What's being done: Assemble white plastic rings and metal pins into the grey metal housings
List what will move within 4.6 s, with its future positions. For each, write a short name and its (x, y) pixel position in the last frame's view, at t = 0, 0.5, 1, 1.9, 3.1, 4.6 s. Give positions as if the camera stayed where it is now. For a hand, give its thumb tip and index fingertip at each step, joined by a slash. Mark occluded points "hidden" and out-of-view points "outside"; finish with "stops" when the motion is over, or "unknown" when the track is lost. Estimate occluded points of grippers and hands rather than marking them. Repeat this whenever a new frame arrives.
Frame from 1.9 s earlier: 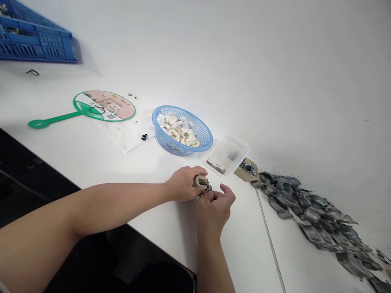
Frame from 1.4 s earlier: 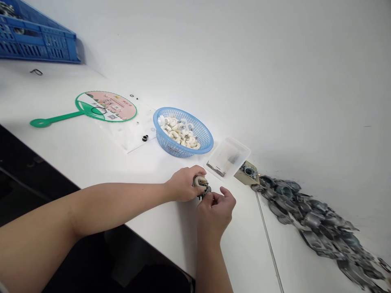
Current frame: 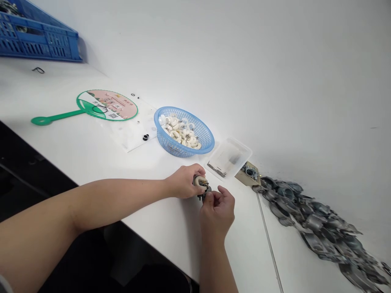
right hand: (209, 192)/(218, 187) (209, 192)/(217, 187) (207, 192)/(214, 190) (208, 193)/(211, 184) (212, 193)/(216, 191) (212, 195)/(215, 195)

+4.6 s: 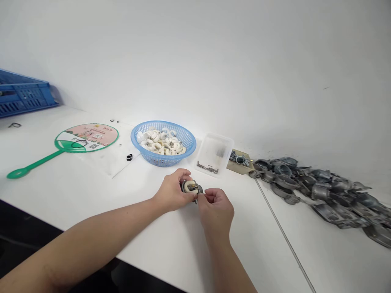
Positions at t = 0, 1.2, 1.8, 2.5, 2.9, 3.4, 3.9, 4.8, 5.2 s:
right hand: (201, 195)/(204, 194) (203, 196)/(206, 192) (204, 198)/(207, 193) (203, 198)/(206, 190) (202, 196)/(205, 185) (199, 198)/(199, 186) (197, 199)/(199, 190) (194, 201)/(198, 191) (195, 197)/(199, 190)

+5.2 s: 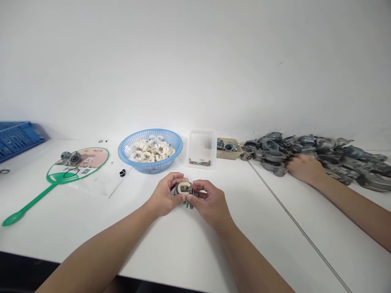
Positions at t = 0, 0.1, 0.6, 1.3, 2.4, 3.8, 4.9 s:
grey metal housing with white ring: (185, 191) (185, 191) (185, 192) (185, 192) (184, 194) (185, 193) (201, 194)
left hand: (188, 196)/(182, 176) (188, 197)/(182, 176) (187, 197)/(183, 175) (188, 197)/(184, 176) (186, 200)/(183, 176) (179, 187)/(177, 171) (171, 176)/(173, 173)
right hand: (188, 194)/(191, 186) (188, 194)/(192, 185) (189, 194)/(190, 186) (190, 193)/(192, 185) (191, 195)/(193, 181) (192, 202)/(190, 180) (196, 198)/(210, 177)

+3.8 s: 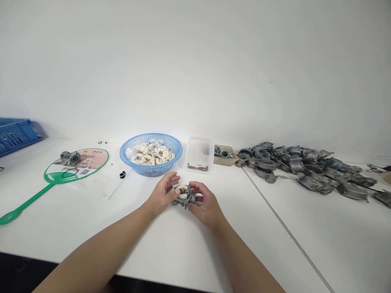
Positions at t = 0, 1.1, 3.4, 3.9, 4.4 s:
grey metal housing with white ring: (184, 195) (199, 197) hidden hidden hidden
grey metal housing: (70, 158) (70, 158) (70, 158) (76, 150) (77, 148)
left hand: (179, 189)/(176, 174) (172, 179)/(173, 177) (103, 152)/(105, 151) (86, 155)/(72, 146) (85, 149)/(75, 145)
right hand: (190, 204)/(189, 184) (194, 200)/(208, 181) (188, 219)/(190, 194) unknown

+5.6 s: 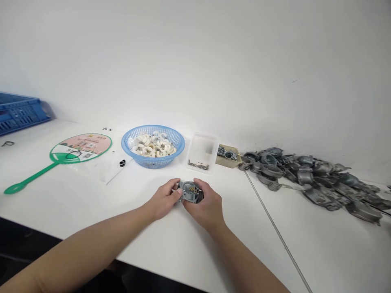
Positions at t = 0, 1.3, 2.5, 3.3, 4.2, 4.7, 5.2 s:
white plastic ring: hidden hidden hidden (178, 174) (183, 189) stops
left hand: (182, 188)/(182, 183) (158, 162)/(157, 158) unknown
right hand: (187, 198)/(193, 179) (181, 199)/(187, 179) (184, 198)/(188, 179) (181, 201)/(187, 181) stops

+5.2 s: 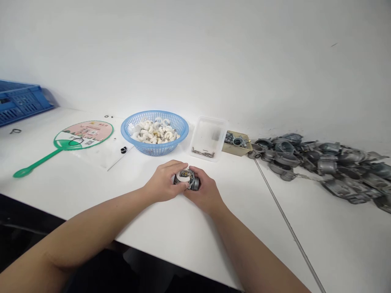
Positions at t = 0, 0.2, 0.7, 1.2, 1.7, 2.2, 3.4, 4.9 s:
left hand: (187, 182)/(191, 166) (188, 179)/(190, 165) (180, 160)/(183, 162) (183, 163)/(185, 168) (185, 186)/(192, 171) (183, 182)/(193, 170) (189, 186)/(189, 172) (191, 185)/(188, 170)
right hand: (183, 188)/(189, 168) (183, 186)/(188, 168) (181, 188)/(187, 167) (181, 187)/(186, 167) (182, 187)/(187, 168) (184, 188)/(188, 168) (185, 190)/(191, 167) (197, 150)/(196, 151)

